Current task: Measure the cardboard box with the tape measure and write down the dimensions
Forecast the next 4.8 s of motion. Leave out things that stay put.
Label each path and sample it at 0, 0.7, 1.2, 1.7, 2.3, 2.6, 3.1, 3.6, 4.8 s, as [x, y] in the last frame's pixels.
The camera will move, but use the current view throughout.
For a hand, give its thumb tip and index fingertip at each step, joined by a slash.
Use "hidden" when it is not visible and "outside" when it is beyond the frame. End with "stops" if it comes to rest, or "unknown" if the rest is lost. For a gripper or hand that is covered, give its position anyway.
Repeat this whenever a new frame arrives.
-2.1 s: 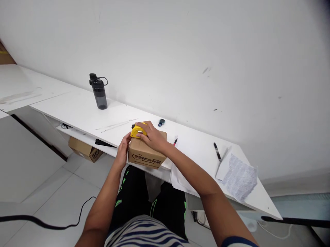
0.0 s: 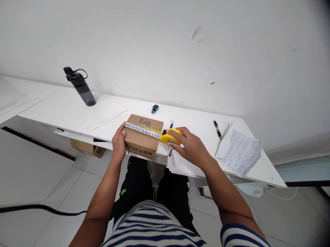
yellow tape measure: [170, 137] [161, 123] [134, 118] [170, 155] stops
red pen: [171, 126] [171, 126] [171, 126] [171, 126] [167, 120] [196, 135] [187, 137] stops
cardboard box with yellow tape: [143, 137] [136, 133] [144, 136] [142, 127] stops
left hand: [124, 132]/[125, 123] [116, 133]/[117, 124] [127, 132]/[122, 122] [170, 166]/[167, 142] [178, 157]/[179, 149] [176, 156]/[176, 149] [176, 160]/[177, 150] stops
right hand: [170, 142]/[166, 132] [161, 128]/[155, 114] [136, 122]/[132, 108] [190, 164]/[175, 141] [174, 123]/[171, 121] [183, 126]/[183, 128] [174, 134]/[179, 141] stops

